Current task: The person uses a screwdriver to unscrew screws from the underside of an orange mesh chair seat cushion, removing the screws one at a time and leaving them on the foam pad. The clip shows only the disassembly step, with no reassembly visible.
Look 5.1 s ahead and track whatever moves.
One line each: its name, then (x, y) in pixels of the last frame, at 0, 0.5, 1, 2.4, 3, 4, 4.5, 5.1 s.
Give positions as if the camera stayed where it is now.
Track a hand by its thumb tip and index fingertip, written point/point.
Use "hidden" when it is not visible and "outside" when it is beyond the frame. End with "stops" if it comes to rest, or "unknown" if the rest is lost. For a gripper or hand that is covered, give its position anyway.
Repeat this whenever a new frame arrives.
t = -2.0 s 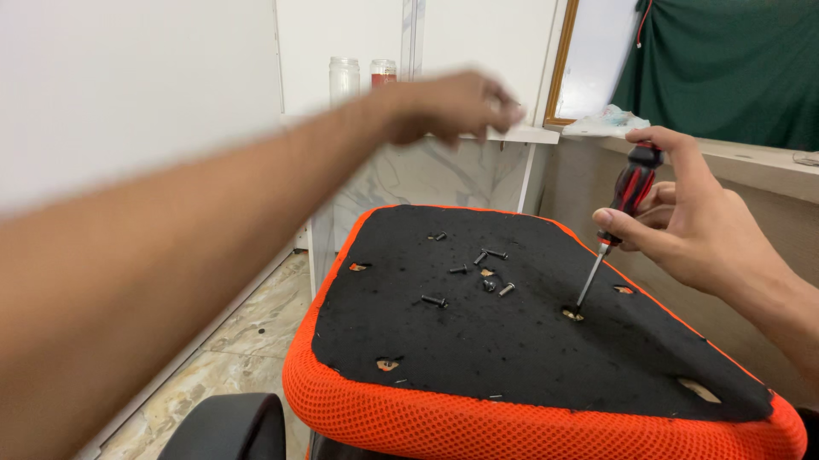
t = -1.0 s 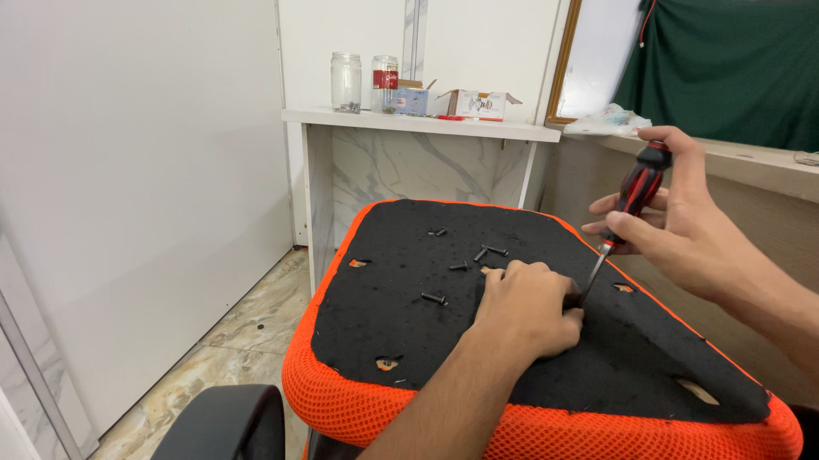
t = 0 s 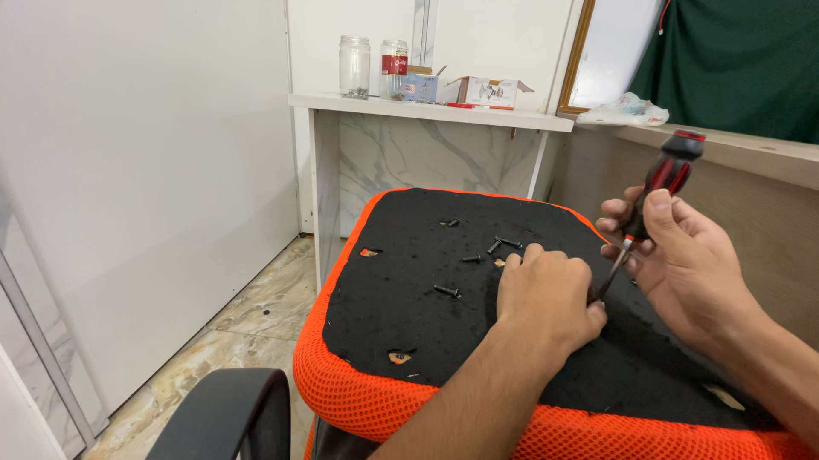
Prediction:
red and black screwdriver: (646, 210) (620, 215) (645, 214) (629, 217) (644, 217) (643, 216) (638, 214) (650, 222)
right hand: (663, 193)/(630, 201) (633, 193)/(601, 203) (689, 178)/(617, 177) (644, 206)/(619, 208) (666, 189)/(616, 192) (675, 199)/(627, 203) (651, 199)/(622, 206) (701, 179)/(633, 199)

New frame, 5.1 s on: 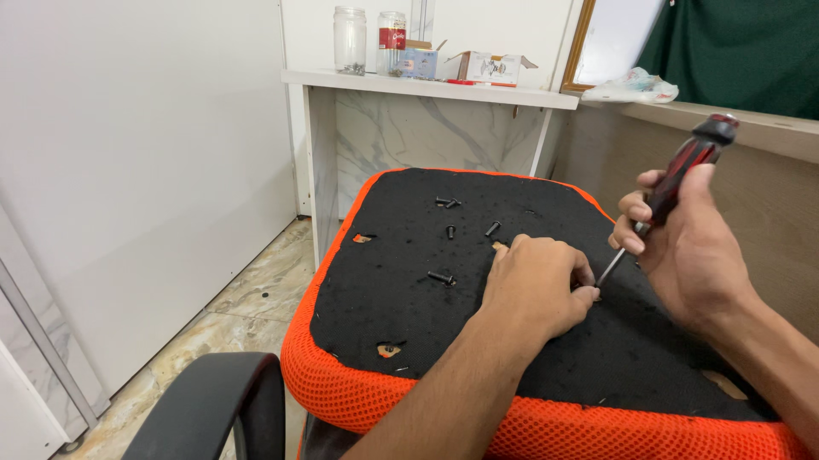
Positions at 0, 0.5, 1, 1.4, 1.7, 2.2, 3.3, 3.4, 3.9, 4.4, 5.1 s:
red and black screwdriver: (660, 199) (653, 200) (644, 195) (650, 197) (667, 203) (653, 200) (656, 202) (654, 201) (652, 199) (648, 196) (675, 195)
right hand: (719, 152)/(644, 174) (704, 162)/(625, 170) (678, 177)/(638, 182) (697, 167)/(635, 173) (736, 150)/(641, 161) (703, 170)/(635, 169) (680, 162)/(636, 178) (708, 154)/(624, 161) (700, 175)/(636, 185) (674, 178)/(638, 181) (715, 166)/(667, 170)

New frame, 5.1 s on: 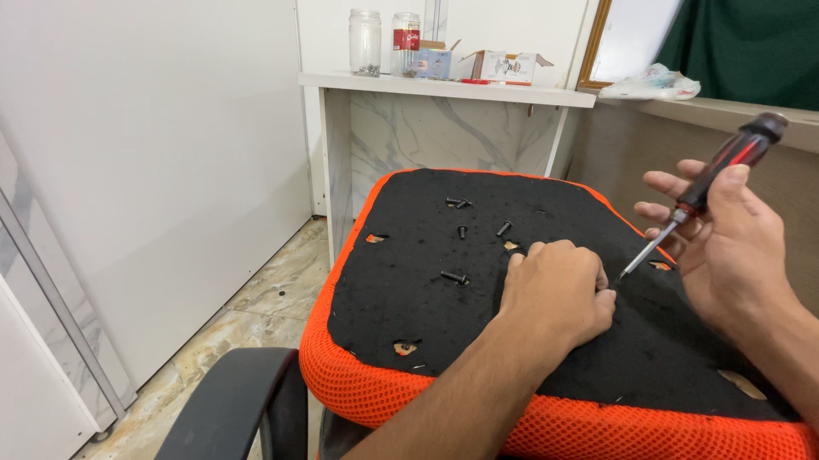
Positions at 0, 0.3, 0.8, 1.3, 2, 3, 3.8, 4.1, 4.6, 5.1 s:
red and black screwdriver: (696, 195) (696, 213) (688, 213) (682, 207) (669, 196) (682, 200) (678, 197) (671, 196) (678, 199) (668, 197)
right hand: (739, 165)/(688, 170) (739, 184)/(683, 194) (734, 182)/(685, 189) (715, 175)/(687, 179) (698, 173)/(648, 171) (692, 171)/(671, 184) (706, 167)/(673, 175) (702, 177)/(667, 182) (700, 162)/(661, 176) (710, 157)/(634, 161)

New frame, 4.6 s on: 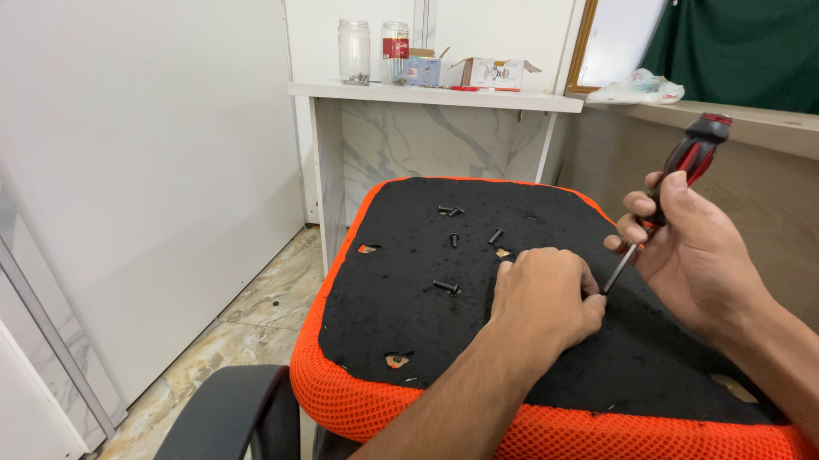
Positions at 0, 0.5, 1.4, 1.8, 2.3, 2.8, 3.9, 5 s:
red and black screwdriver: (660, 204) (650, 203) stops
left hand: (597, 306)/(589, 301) (597, 305)/(587, 300) (597, 308)/(588, 303) (597, 308)/(587, 301) (598, 308)/(586, 302) (596, 307)/(584, 301) (582, 303)/(573, 270) (576, 297)/(555, 283)
right hand: (680, 168)/(643, 181) (688, 163)/(616, 168) (700, 172)/(635, 187) (684, 179)/(634, 184) (681, 183)/(648, 192) (677, 165)/(626, 176) (667, 176)/(637, 190) (689, 168)/(609, 185)

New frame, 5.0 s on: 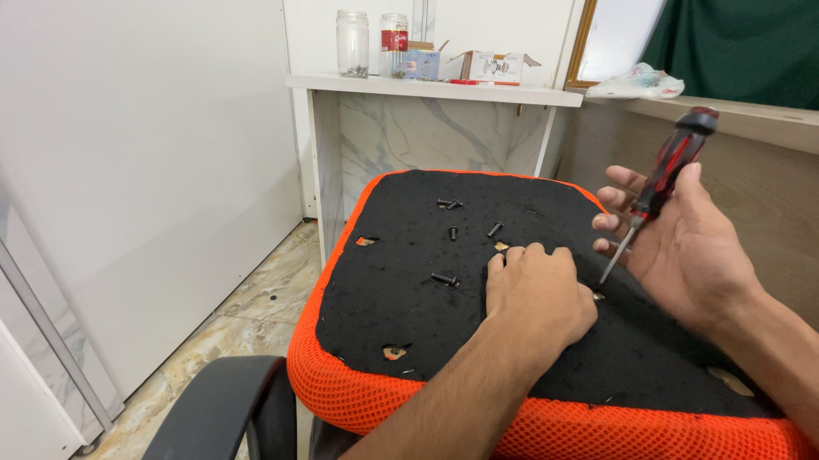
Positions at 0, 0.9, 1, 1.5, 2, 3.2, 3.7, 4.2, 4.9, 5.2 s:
red and black screwdriver: (653, 197) (670, 200) (662, 202) (649, 199) (634, 194) (652, 199) (653, 200) (654, 202) (667, 209) (661, 200)
right hand: (695, 161)/(614, 178) (665, 171)/(650, 184) (675, 173)/(642, 179) (682, 171)/(625, 178) (661, 174)/(620, 183) (690, 172)/(630, 180) (693, 174)/(638, 178) (682, 176)/(645, 183) (723, 170)/(653, 176) (673, 166)/(644, 180)

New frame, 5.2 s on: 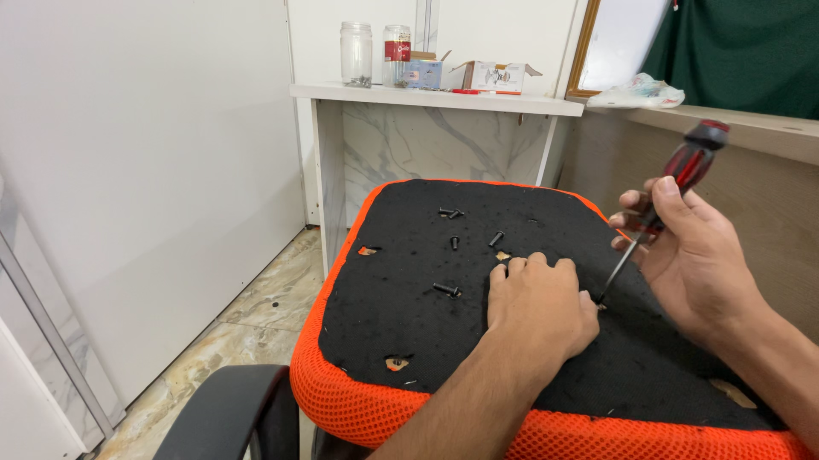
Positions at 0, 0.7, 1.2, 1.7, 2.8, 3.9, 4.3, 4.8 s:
left hand: (588, 301)/(560, 287) (590, 301)/(561, 288) (589, 302)/(559, 289) (589, 302)/(560, 289) (588, 302)/(560, 288) (589, 308)/(582, 301) (590, 308)/(584, 303) (566, 306)/(556, 281)
right hand: (670, 176)/(641, 190) (677, 184)/(629, 187) (683, 178)/(642, 183) (664, 178)/(650, 185) (703, 178)/(636, 187) (675, 184)/(648, 189) (680, 190)/(643, 189) (665, 194)/(642, 195)

